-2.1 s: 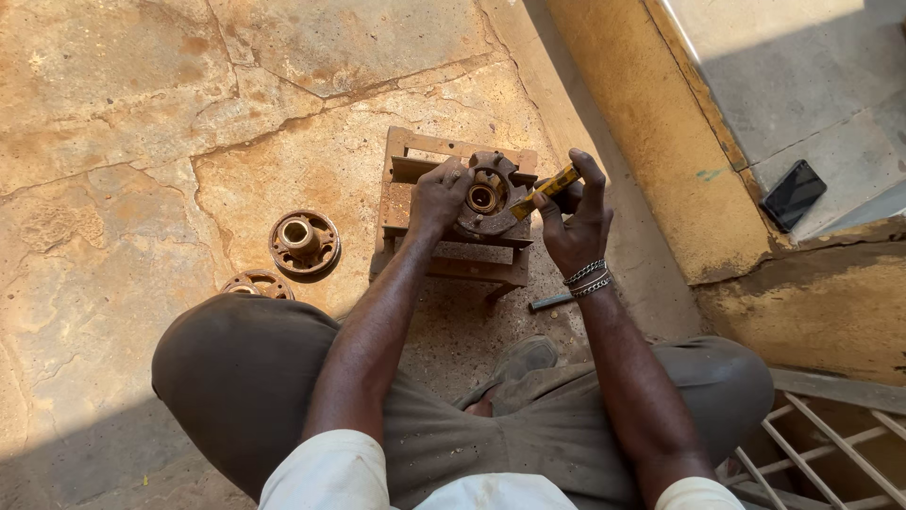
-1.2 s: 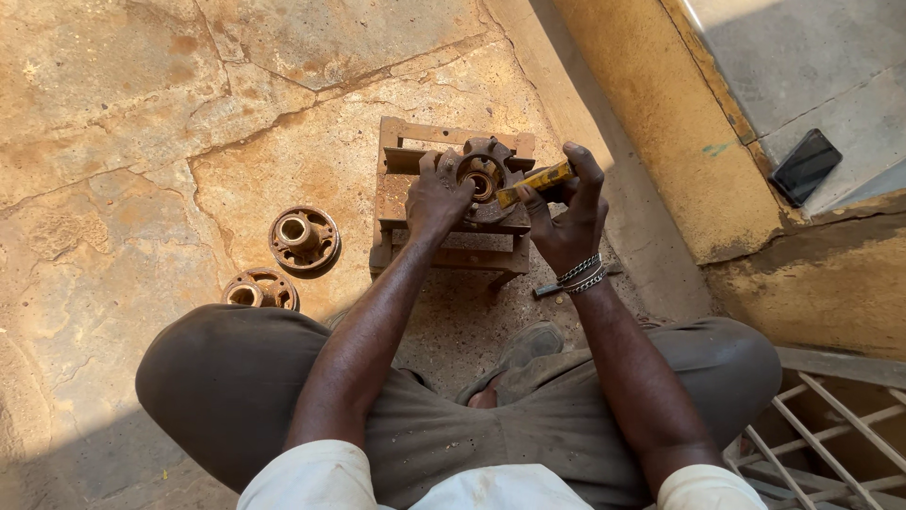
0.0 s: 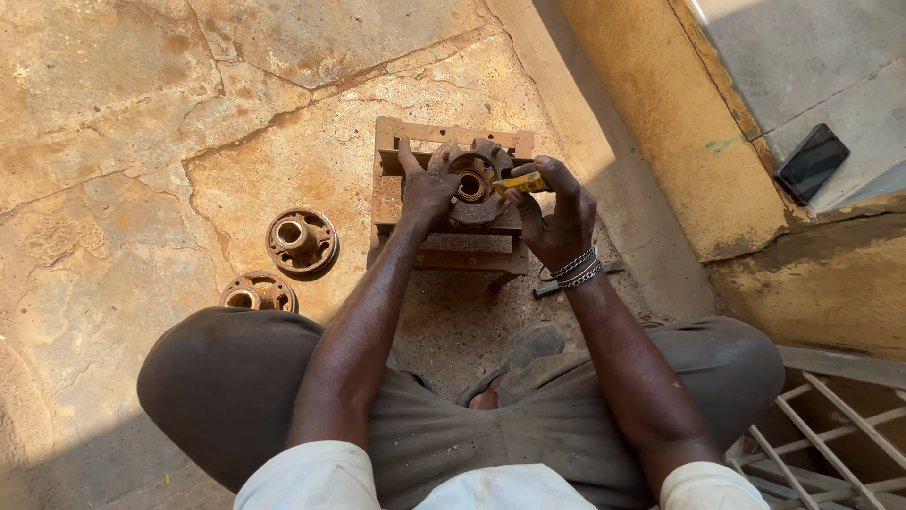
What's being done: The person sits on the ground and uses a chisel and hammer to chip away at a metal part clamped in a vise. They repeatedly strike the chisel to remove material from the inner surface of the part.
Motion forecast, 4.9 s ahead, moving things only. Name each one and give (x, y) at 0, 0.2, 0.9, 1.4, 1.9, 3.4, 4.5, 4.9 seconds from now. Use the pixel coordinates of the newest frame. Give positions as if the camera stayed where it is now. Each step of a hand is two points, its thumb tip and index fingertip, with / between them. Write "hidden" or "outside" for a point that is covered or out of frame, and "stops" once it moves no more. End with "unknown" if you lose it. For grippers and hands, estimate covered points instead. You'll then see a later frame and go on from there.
yellow steel chisel: (522, 183) (525, 187) (529, 194) (584, 159) (559, 170) (554, 179) (549, 179) (529, 200)
left hand: (455, 183)/(396, 137) (456, 185)/(405, 145) (461, 181)/(407, 136) (482, 185)/(416, 152) (447, 178)/(423, 133) (452, 183)/(450, 139) stops
right hand: (509, 191)/(537, 162) (513, 190)/(539, 157) (522, 197)/(542, 172) (582, 158)/(641, 120) (555, 168)/(610, 124) (542, 182)/(585, 167) (533, 181)/(576, 164) (521, 194)/(560, 169)

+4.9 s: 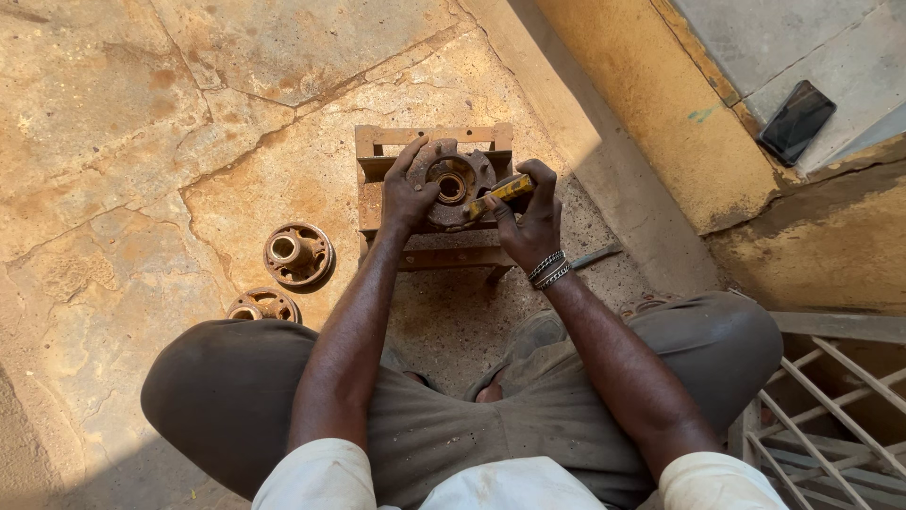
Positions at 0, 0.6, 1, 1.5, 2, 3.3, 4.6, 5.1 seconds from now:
yellow steel chisel: (501, 194) (497, 181) (508, 175) (494, 190) (515, 172) (497, 173) (488, 171) (488, 191)
left hand: (433, 185)/(427, 137) (439, 189)/(425, 142) (436, 192)/(403, 135) (432, 188)/(393, 136) (437, 189)/(420, 205) (427, 192)/(392, 174) (437, 180)/(417, 135) (436, 181)/(416, 137)
right hand: (494, 189)/(527, 161) (497, 181)/(516, 142) (497, 179)/(529, 144) (487, 188)/(513, 150) (500, 171)/(534, 140) (490, 175)/(518, 122) (474, 180)/(495, 134) (487, 194)/(497, 157)

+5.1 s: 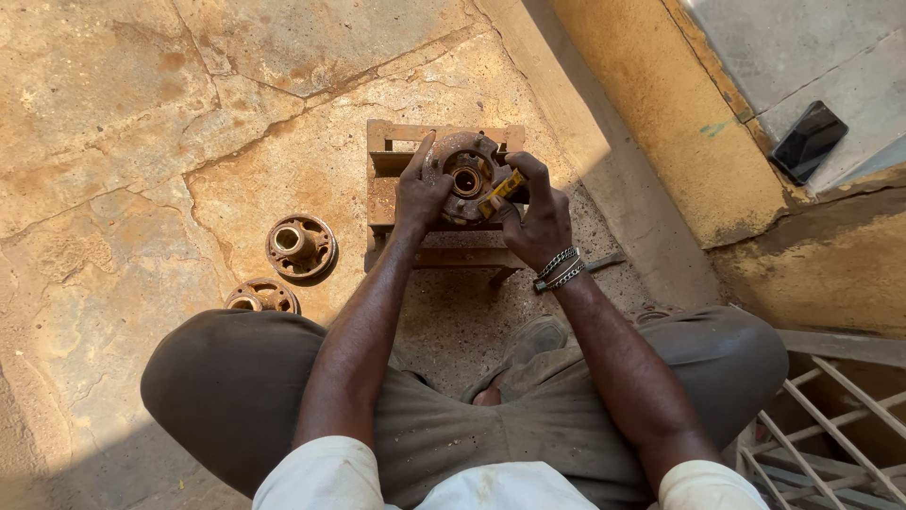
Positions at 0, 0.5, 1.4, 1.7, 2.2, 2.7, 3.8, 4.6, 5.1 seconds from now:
yellow steel chisel: (503, 191) (506, 189) (495, 180) (492, 179) (506, 167) (506, 170) (523, 165) (513, 167) (504, 170)
right hand: (500, 194)/(515, 157) (502, 192)/(525, 164) (493, 185)/(509, 148) (489, 185)/(506, 144) (501, 170)/(526, 132) (500, 171)/(526, 131) (514, 167)/(545, 129) (508, 164)/(530, 123) (509, 171)/(527, 130)

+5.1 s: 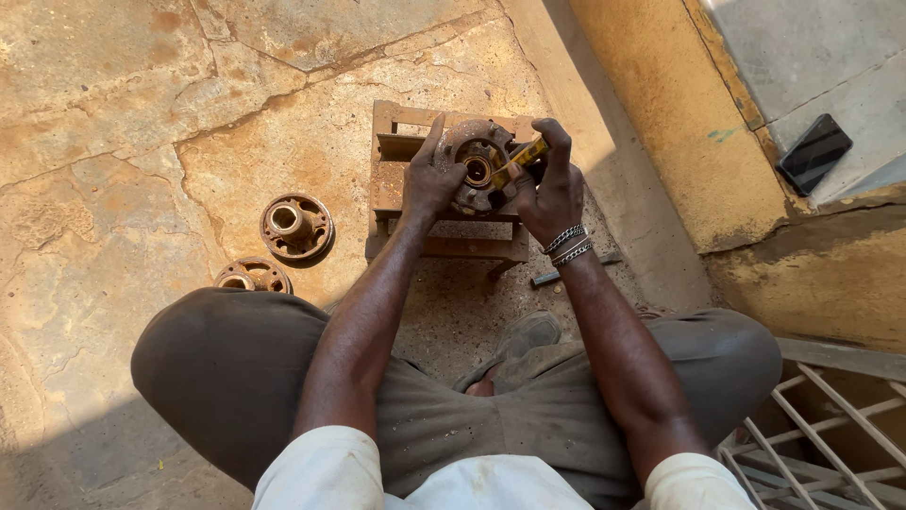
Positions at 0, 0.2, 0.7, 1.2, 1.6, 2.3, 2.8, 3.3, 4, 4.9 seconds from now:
yellow steel chisel: (520, 160) (528, 155) (534, 156) (533, 173) (554, 165) (531, 163) (547, 158) (539, 160) (530, 166) (651, 168)
left hand: (463, 164)/(437, 107) (460, 168)/(436, 113) (459, 167)/(434, 112) (461, 161)/(436, 102) (458, 165)/(434, 112) (459, 171)/(437, 118) (458, 164)/(434, 111) (458, 164)/(434, 111) (452, 168)/(430, 118) (376, 99)/(325, 35)
right hand: (523, 162)/(547, 121) (525, 155)/(556, 123) (525, 159)/(551, 124) (528, 176)/(547, 136) (540, 168)/(567, 140) (532, 167)/(555, 126) (536, 162)/(567, 130) (531, 167)/(560, 129) (526, 172)/(558, 143) (631, 170)/(747, 108)

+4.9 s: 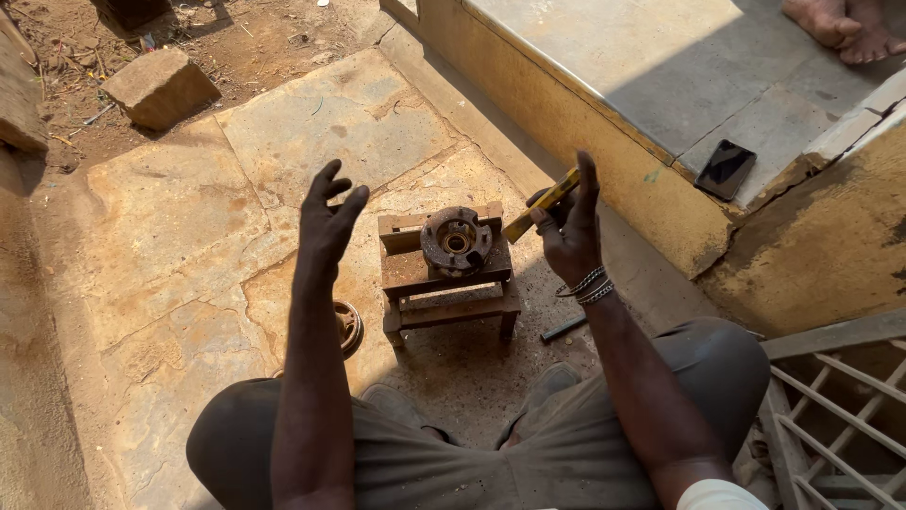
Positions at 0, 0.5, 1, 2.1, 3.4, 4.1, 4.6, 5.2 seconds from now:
yellow steel chisel: (544, 203) (855, 341) hidden hidden (508, 217) (495, 228) (505, 217) (505, 224)
rusty round metal hub with lugs: (456, 241) (456, 241) (456, 241) (456, 241) (471, 252) stops
left hand: (366, 194)/(336, 167) (264, 434)/(271, 413) (354, 489)/(365, 480) (257, 470)/(265, 456) (481, 282)/(434, 230) (484, 275)/(439, 234) (471, 275)/(435, 231) (469, 264)/(435, 235)
right hand: (537, 209)/(578, 154) (844, 325)/(843, 309) (689, 387)/(698, 372) (644, 390)/(674, 360) (502, 223)/(508, 208) (501, 224)/(497, 213) (493, 220)/(500, 209) (493, 230)/(499, 218)

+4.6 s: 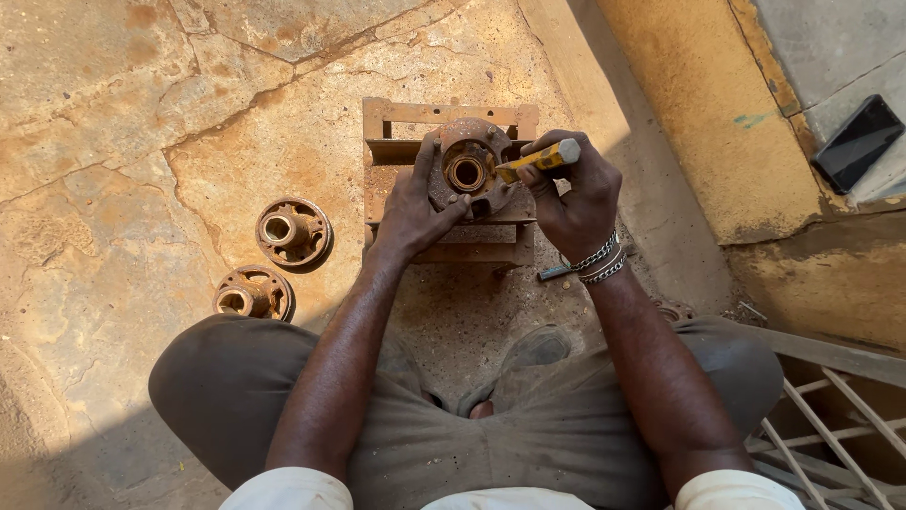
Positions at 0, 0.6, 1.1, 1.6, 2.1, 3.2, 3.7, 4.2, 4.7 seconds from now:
yellow steel chisel: (535, 162) (534, 179) (520, 186) (505, 200) (527, 201) (530, 193) (562, 154) (512, 162) (494, 158)
left hand: (469, 202)/(427, 134) (468, 186)/(427, 136) (471, 188)/(428, 135) (472, 188)/(431, 134) (471, 188)/(429, 133) (466, 194)/(440, 129) (462, 188)/(434, 133) (466, 184)/(433, 129) (473, 198)/(442, 133)
right hand: (516, 162)/(530, 147) (515, 184)/(528, 170) (501, 193)/(511, 176) (493, 206)/(501, 191) (505, 208)/(520, 193) (518, 202)/(527, 184) (554, 157)/(569, 144) (494, 159)/(515, 144) (482, 171)/(489, 123)

